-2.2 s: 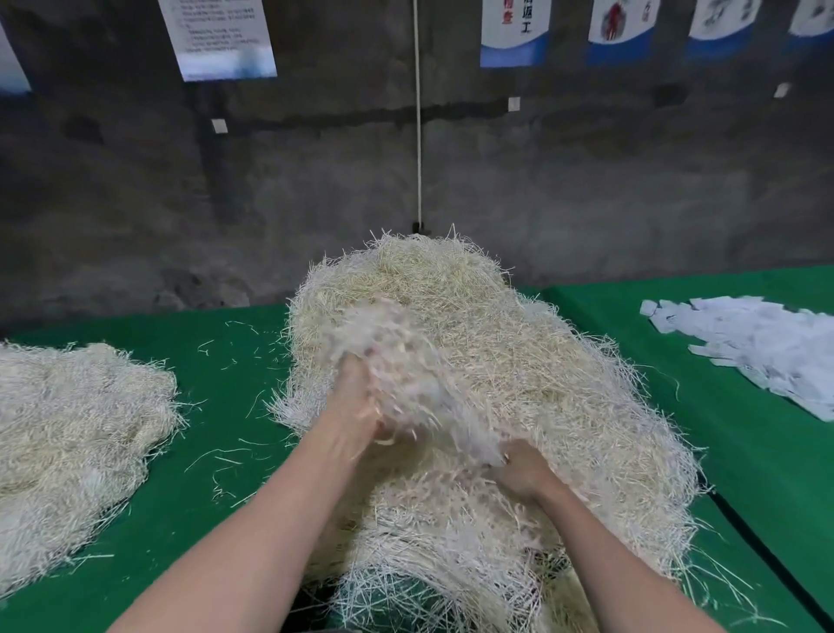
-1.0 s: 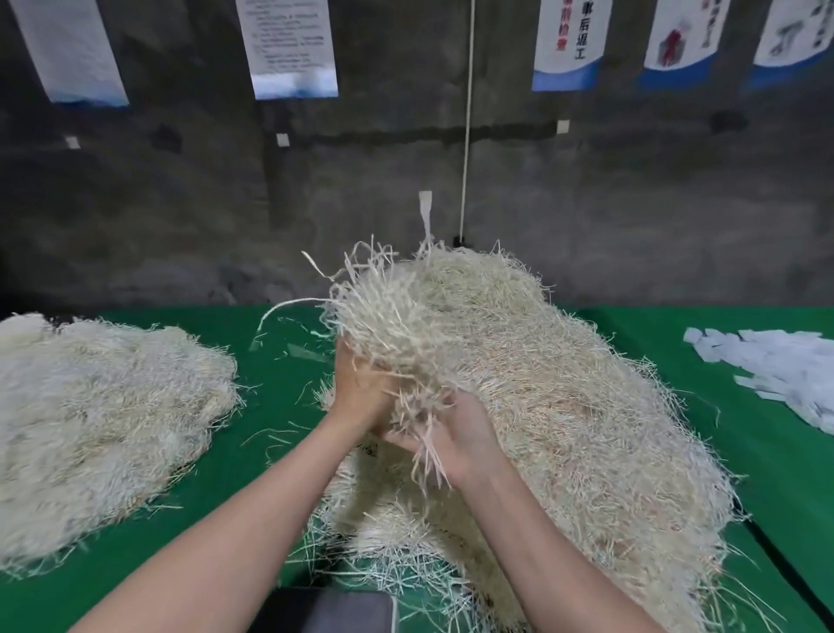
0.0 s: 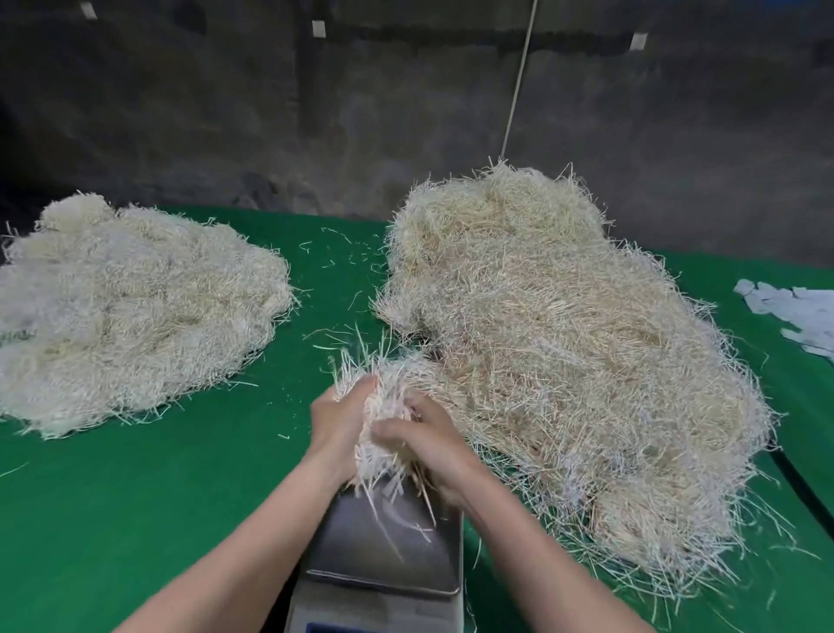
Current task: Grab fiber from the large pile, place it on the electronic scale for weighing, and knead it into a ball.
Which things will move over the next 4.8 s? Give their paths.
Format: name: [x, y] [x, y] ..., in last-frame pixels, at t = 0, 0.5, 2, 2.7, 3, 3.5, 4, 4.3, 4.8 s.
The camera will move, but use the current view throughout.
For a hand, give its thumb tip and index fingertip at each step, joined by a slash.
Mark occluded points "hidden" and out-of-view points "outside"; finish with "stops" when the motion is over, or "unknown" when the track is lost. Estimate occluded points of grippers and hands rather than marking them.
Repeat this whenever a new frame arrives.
handful of pale fiber strands: [384, 418] [383, 487] [369, 500] [369, 500] [369, 500] [369, 500] [385, 509] [384, 444] [405, 417]
left hand: [379, 374]/[347, 386] [420, 431]/[400, 396] [353, 454]/[357, 432] [333, 420]/[346, 411] [337, 420]/[350, 410] [336, 419]/[347, 407] [379, 465]/[391, 474] [372, 382]/[416, 403] [407, 377]/[417, 390]
right hand: [366, 433]/[378, 399] [393, 505]/[402, 414] [425, 508]/[417, 421] [463, 433]/[419, 382] [461, 438]/[411, 395] [453, 443]/[412, 403] [352, 534]/[374, 441] [362, 441]/[378, 392] [380, 350]/[421, 308]

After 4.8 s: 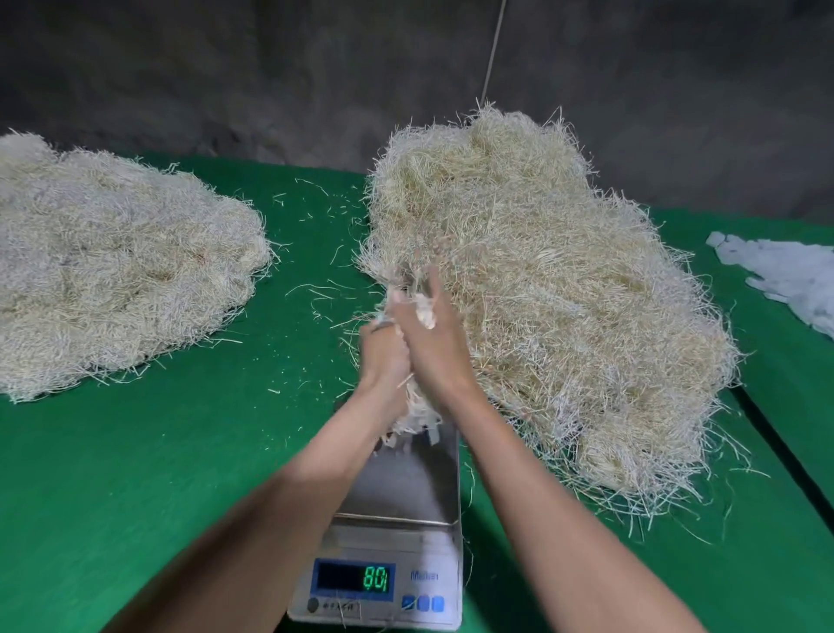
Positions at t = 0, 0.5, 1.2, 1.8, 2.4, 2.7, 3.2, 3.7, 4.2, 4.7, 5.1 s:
handful of pale fiber strands: [410, 359] [415, 339] [397, 343] [433, 339] [394, 326] [436, 341] [426, 340] [410, 324] [432, 339] [445, 338] [445, 325]
left hand: [407, 321]/[420, 332] [391, 275]/[435, 299] [377, 296]/[411, 307] [411, 276]/[466, 312] [378, 285]/[408, 286] [430, 300]/[439, 306] [403, 333]/[416, 292] [401, 281]/[414, 300] [416, 268]/[435, 304] [441, 266]/[436, 280] [446, 276]/[453, 294]
right hand: [384, 291]/[423, 248] [431, 272]/[423, 288] [391, 314]/[391, 288] [430, 315]/[437, 307] [396, 307]/[394, 266] [456, 272]/[437, 281] [427, 289]/[435, 308] [414, 295]/[414, 319] [449, 303]/[433, 322] [473, 268]/[461, 278] [473, 275]/[453, 283]

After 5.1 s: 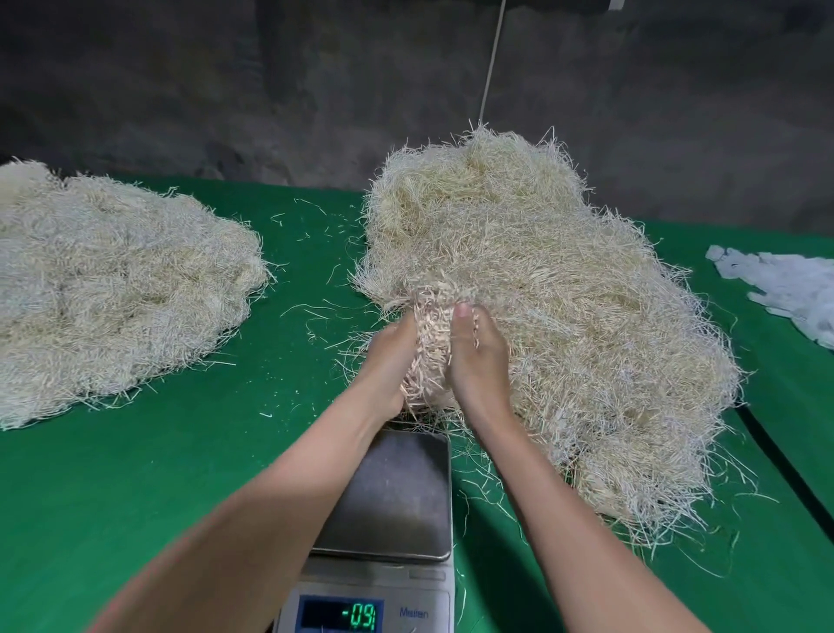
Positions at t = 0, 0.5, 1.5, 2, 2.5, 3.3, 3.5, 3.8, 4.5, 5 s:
handful of pale fiber strands: [431, 352] [443, 364] [457, 360] [404, 365] [437, 398] [430, 366] [435, 387] [428, 398] [422, 382] [432, 385]
left hand: [432, 302]/[442, 319] [423, 301]/[434, 327] [362, 301]/[379, 323] [403, 342]/[408, 348] [423, 361]/[438, 368] [417, 323]/[432, 344] [408, 340]/[413, 367] [413, 343]/[413, 369] [401, 302]/[413, 337] [432, 301]/[439, 323]
right hand: [458, 302]/[438, 310] [460, 343]/[449, 358] [480, 304]/[507, 307] [409, 345]/[406, 361] [467, 331]/[455, 336] [434, 360]/[431, 352] [460, 341]/[459, 337] [452, 357]/[451, 351] [434, 343]/[428, 339] [461, 328]/[445, 339]

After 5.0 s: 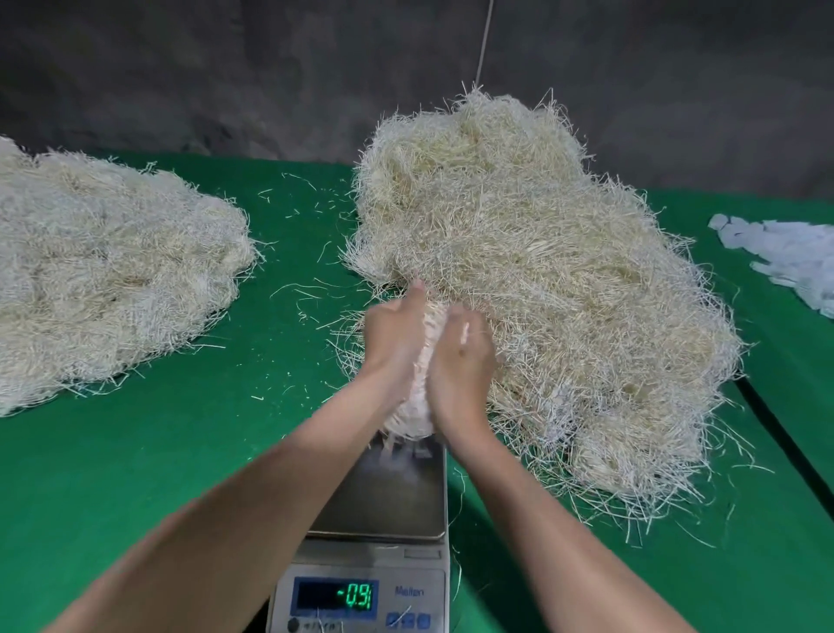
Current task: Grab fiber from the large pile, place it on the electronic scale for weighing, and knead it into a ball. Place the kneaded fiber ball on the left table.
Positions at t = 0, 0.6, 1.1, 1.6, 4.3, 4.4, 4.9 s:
handful of pale fiber strands: [422, 365] [432, 355] [421, 376] [411, 350] hidden hidden hidden
left hand: [421, 277]/[429, 300] [404, 304]/[450, 330] [386, 313]/[391, 341] [365, 284]/[386, 300] unknown
right hand: [452, 305]/[435, 318] [455, 317]/[452, 315] [444, 334]/[433, 369] [442, 311]/[466, 307] unknown

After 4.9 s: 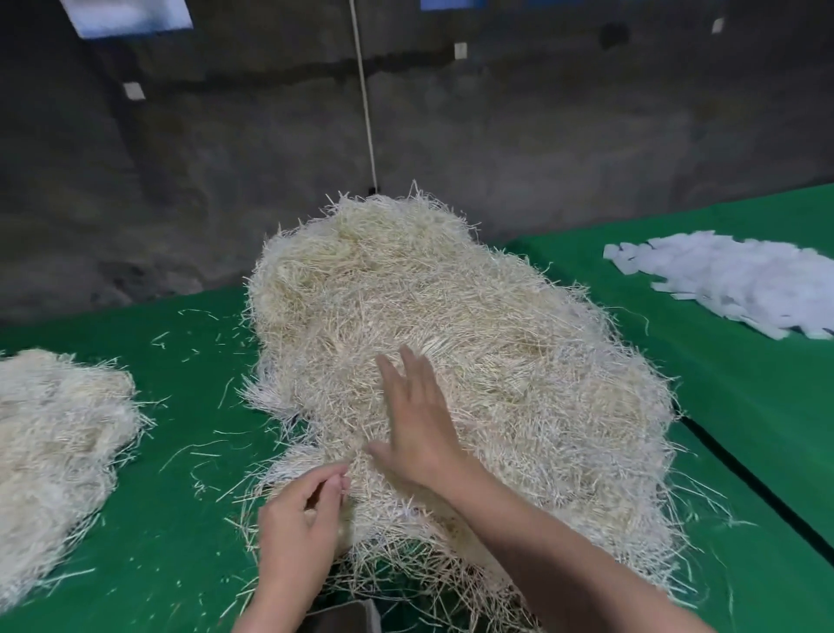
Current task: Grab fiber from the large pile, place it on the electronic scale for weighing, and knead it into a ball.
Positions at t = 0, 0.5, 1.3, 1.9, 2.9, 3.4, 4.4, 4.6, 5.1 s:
handful of pale fiber strands: hidden [353, 350] [371, 368] [349, 392] [327, 384] [316, 385] [297, 312] [256, 298] [366, 372]
left hand: [337, 480]/[352, 467] [346, 404]/[299, 376] [352, 319]/[364, 318] [369, 385]/[358, 377] [332, 372]/[344, 367] [289, 377]/[283, 356] [306, 296]/[306, 279] [262, 282]/[255, 271] [356, 378]/[351, 388]
right hand: [365, 440]/[380, 349] [376, 336]/[381, 298] [407, 451]/[411, 399] [406, 355]/[387, 327] [448, 411]/[441, 379] [451, 419]/[462, 396] [382, 420]/[365, 293] [385, 456]/[383, 420] [407, 407]/[406, 352]

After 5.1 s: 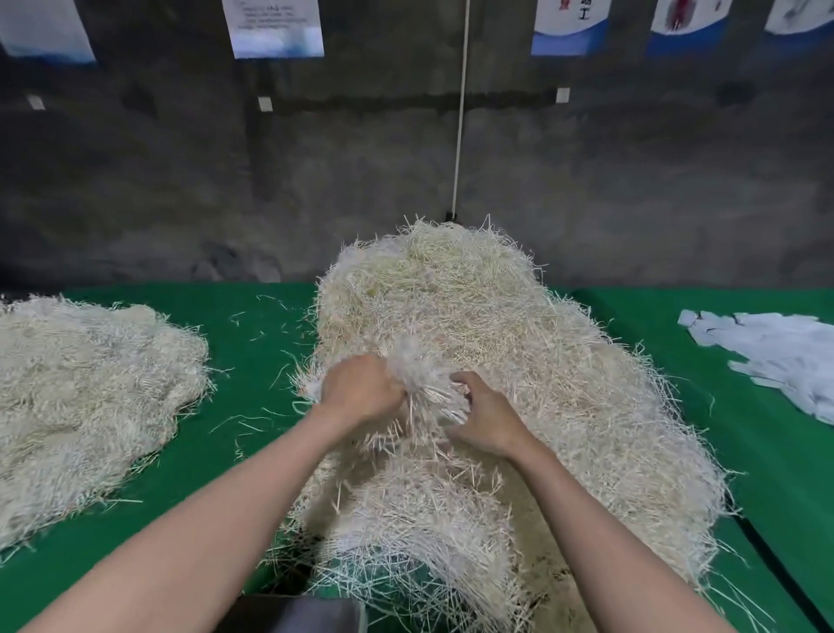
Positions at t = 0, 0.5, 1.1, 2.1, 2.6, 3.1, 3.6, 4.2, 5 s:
handful of pale fiber strands: [404, 385] [407, 363] [360, 351] [312, 320] [286, 297] [330, 305] [382, 413] [369, 335] [298, 271]
left hand: [394, 388]/[387, 396] [422, 321]/[402, 302] [374, 311]/[366, 305] [331, 285]/[318, 276] [316, 258]/[304, 252] [362, 265]/[361, 259] [417, 410]/[421, 407] [382, 284]/[374, 288] [299, 220]/[305, 235]
right hand: [435, 426]/[445, 375] [453, 457]/[495, 408] [447, 417]/[459, 363] [468, 372]/[474, 361] [475, 455]/[470, 457] [334, 435]/[362, 379] [411, 431]/[410, 411] [482, 458]/[479, 427] [425, 418]/[428, 431]

